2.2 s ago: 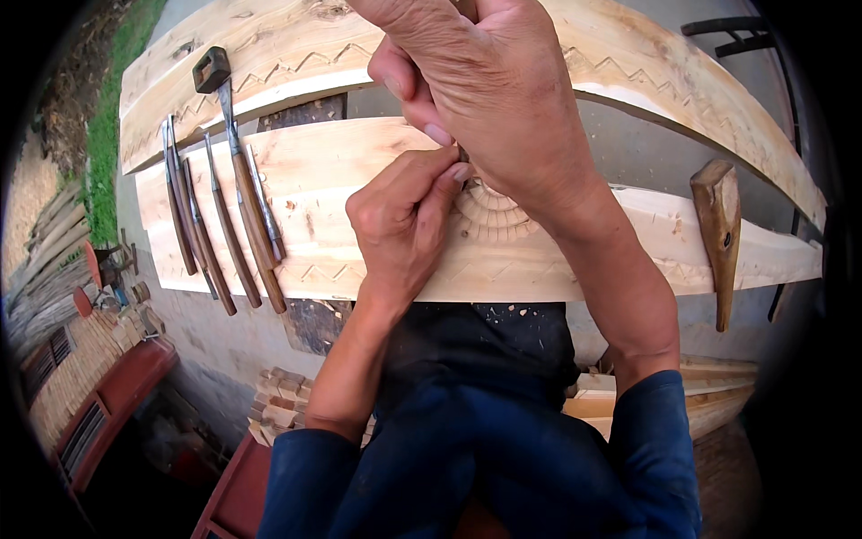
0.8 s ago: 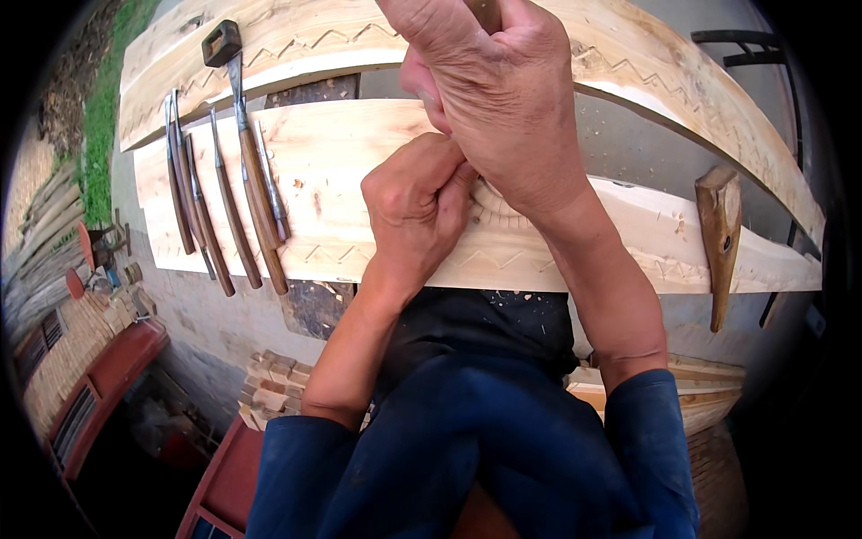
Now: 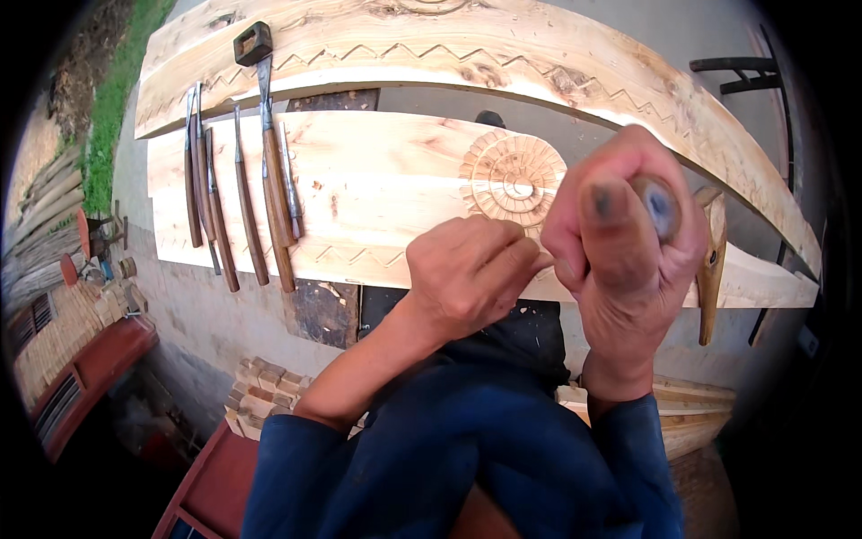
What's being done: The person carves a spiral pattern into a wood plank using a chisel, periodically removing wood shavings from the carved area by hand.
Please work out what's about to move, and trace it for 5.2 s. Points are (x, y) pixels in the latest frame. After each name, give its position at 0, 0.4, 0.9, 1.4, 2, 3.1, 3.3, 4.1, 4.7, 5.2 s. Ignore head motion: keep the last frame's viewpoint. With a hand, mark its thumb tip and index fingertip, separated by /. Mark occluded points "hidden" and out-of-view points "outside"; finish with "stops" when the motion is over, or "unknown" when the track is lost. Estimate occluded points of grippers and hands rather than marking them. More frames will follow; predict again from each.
chisel with a thick rounded wooden handle: (633, 218) (639, 344) (565, 333) (561, 321) (552, 290) (546, 287) (544, 283) (613, 166) (566, 107) (567, 104)
left hand: (534, 248)/(525, 239) (509, 237)/(512, 206) (535, 289)/(544, 257) (507, 259)/(525, 231) (521, 245)/(532, 214) (507, 244)/(525, 220) (500, 244)/(520, 219) (531, 203)/(536, 177) (501, 171)/(509, 154) (500, 170)/(507, 155)
right hand: (580, 160)/(583, 202) (661, 404)/(650, 372) (578, 491)/(576, 402) (529, 340)/(554, 277) (543, 304)/(538, 260) (544, 283)/(538, 258) (540, 280)/(534, 257) (738, 163)/(624, 155) (636, 15)/(561, 80) (649, 13)/(564, 74)

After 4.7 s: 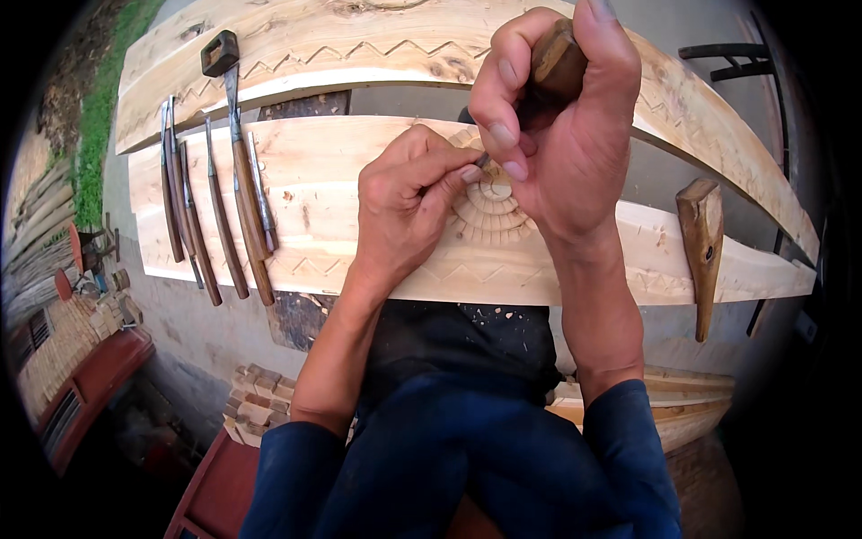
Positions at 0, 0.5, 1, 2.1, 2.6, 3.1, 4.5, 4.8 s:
chisel with a thick rounded wooden handle: (535, 97) (535, 94) (543, 95) (487, 110) (581, 161) (699, 277) (110, 147) (161, 51)
left hand: (472, 171)/(479, 152) (472, 170)/(478, 153) (473, 169)/(479, 154) (463, 158)/(473, 145) (410, 165)/(419, 147) (482, 241)/(470, 191) (146, 121)/(165, 111) (179, 45)/(191, 43)
right hand: outside/(520, 67) outside/(523, 60) outside/(534, 57) (575, 8)/(484, 91) (657, 31)/(577, 126) (788, 291)/(734, 282) (459, 359)/(486, 320) (480, 336)/(493, 319)

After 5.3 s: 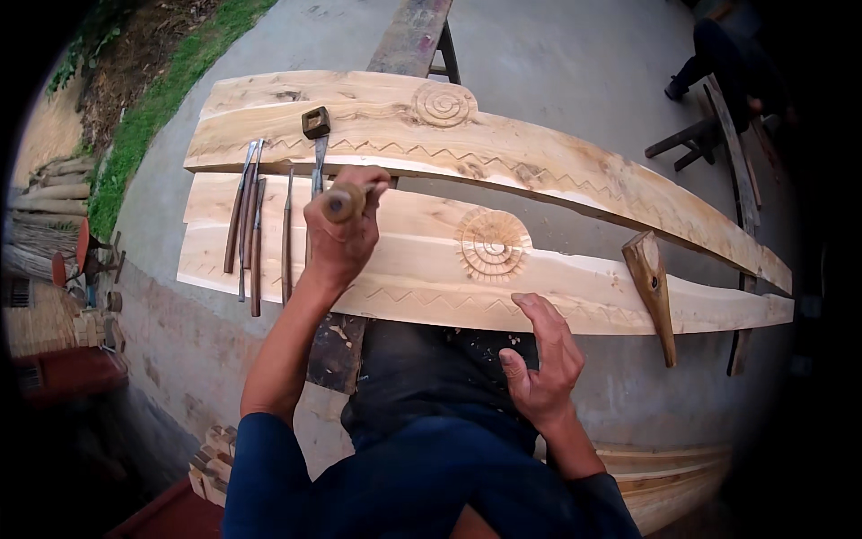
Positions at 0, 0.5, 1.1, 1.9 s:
chisel with a thick rounded wooden handle: (346, 201) (462, 303) (434, 264) (415, 266)
left hand: (383, 182)/(382, 175) (468, 305)/(455, 269) (462, 301)/(446, 253) (445, 271)/(419, 233)
right hand: (492, 345)/(524, 304) (412, 317)/(438, 271) (373, 293)/(392, 260) (352, 301)/(364, 250)

